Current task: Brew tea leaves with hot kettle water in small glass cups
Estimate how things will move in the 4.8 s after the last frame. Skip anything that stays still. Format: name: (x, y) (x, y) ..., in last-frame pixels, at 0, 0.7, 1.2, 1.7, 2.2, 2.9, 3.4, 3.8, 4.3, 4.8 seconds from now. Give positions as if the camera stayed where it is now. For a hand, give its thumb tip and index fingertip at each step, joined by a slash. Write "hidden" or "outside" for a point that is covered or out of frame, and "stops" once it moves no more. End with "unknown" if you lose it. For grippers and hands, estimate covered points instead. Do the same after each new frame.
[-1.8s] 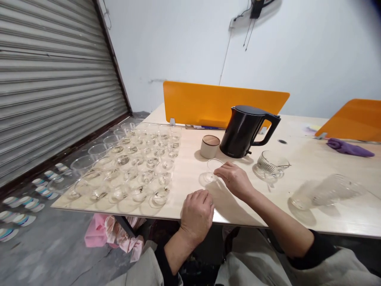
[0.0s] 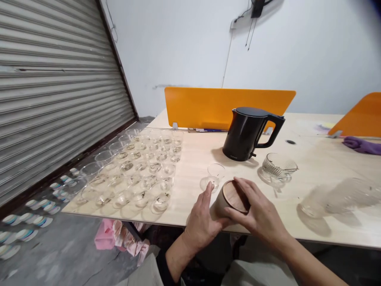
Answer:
round wooden lid: (236, 197) (228, 197) (226, 197) (262, 196) (263, 199) stops
long gold spoon: (286, 169) (286, 169) (286, 169) (286, 169) (286, 169) (277, 165) (250, 195) (238, 194) (247, 190) (253, 169)
left hand: (229, 218)/(211, 183) (234, 214)/(221, 184) (232, 213)/(219, 185) (233, 220)/(220, 188) (235, 221)/(219, 187) stops
right hand: (227, 204)/(232, 177) (221, 197)/(222, 176) (217, 202)/(221, 179) (254, 196)/(260, 181) (281, 176)/(301, 167) (284, 161)/(279, 161) (275, 206)/(269, 200) (248, 205)/(241, 196) (262, 194)/(256, 189) (277, 170)/(271, 169)

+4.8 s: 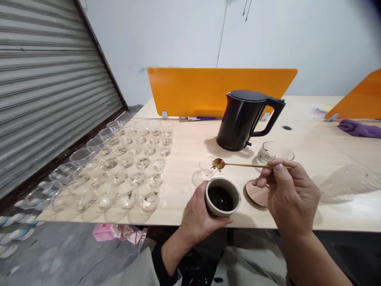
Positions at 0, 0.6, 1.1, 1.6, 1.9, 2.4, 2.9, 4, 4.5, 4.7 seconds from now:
beige ceramic tea canister: (221, 199) (222, 199) (221, 200) (221, 201) (222, 200) (222, 201) (227, 203) (218, 204) (227, 147) (207, 138)
round wooden lid: (258, 193) (258, 193) (258, 193) (258, 193) (258, 193) (258, 193) (258, 188) (225, 198) (239, 133) (211, 126)
long gold spoon: (249, 165) (236, 160) (237, 159) (293, 148) (277, 157) (282, 159) stops
left hand: (229, 219)/(212, 182) (229, 220)/(212, 182) (228, 218)/(212, 182) (227, 218)/(212, 183) (229, 219)/(211, 183) (229, 219)/(211, 182) (235, 224)/(215, 186) (234, 225)/(214, 181) (229, 218)/(222, 198) (228, 216)/(222, 198)
right hand: (277, 166)/(269, 164) (254, 161)/(247, 159) (260, 160)/(254, 159) (309, 151)/(302, 150) (288, 154)/(282, 154) (275, 179)/(286, 169) (247, 190)/(250, 170) (218, 205)/(214, 177) (224, 141)/(230, 117) (203, 133)/(207, 118)

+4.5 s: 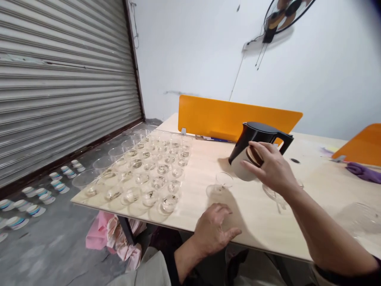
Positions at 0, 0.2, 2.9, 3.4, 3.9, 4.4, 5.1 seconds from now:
beige ceramic tea canister: (245, 165) (224, 156) (218, 161) stops
round wooden lid: (255, 156) (228, 147) (221, 152) stops
black electric kettle: (256, 141) (256, 141) (297, 202) (298, 227) (289, 223) (284, 219) (281, 217)
left hand: (242, 232)/(235, 213) (241, 231)/(236, 212) (283, 230)/(244, 186) (312, 256)/(268, 205) (298, 243)/(268, 204) (290, 234)/(264, 202) (284, 230)/(263, 202)
right hand: (243, 160)/(248, 143) (220, 151)/(224, 141) (340, 187)/(351, 200) (308, 169)/(326, 173) (279, 158)/(294, 161) (267, 157)/(283, 161) (262, 156)/(277, 160)

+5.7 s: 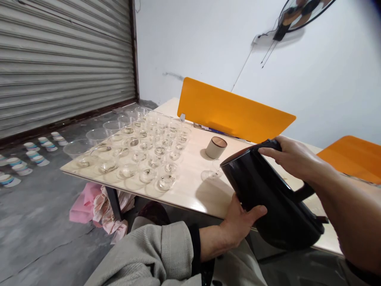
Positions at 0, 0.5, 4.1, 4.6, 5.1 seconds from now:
black electric kettle: (270, 196) (270, 195) (252, 141) stops
left hand: (268, 208)/(254, 190) (269, 207)/(254, 189) (207, 187)/(207, 179) stops
right hand: (259, 148)/(271, 152) (259, 147)/(271, 150) (276, 132)/(277, 137) (277, 134)/(279, 140) (290, 130)/(280, 138)

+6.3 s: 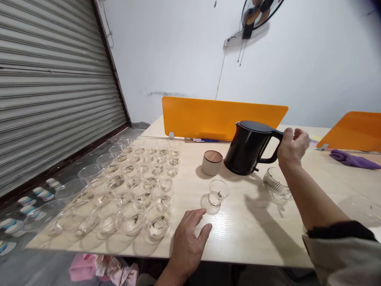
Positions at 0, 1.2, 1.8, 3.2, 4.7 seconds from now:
left hand: (208, 223)/(208, 212) (207, 223)/(206, 211) (202, 216)/(201, 199) unknown
right hand: (288, 130)/(289, 131) (218, 206)/(215, 186) (238, 207)/(236, 190) (236, 210)/(234, 195) (237, 209)/(235, 195)

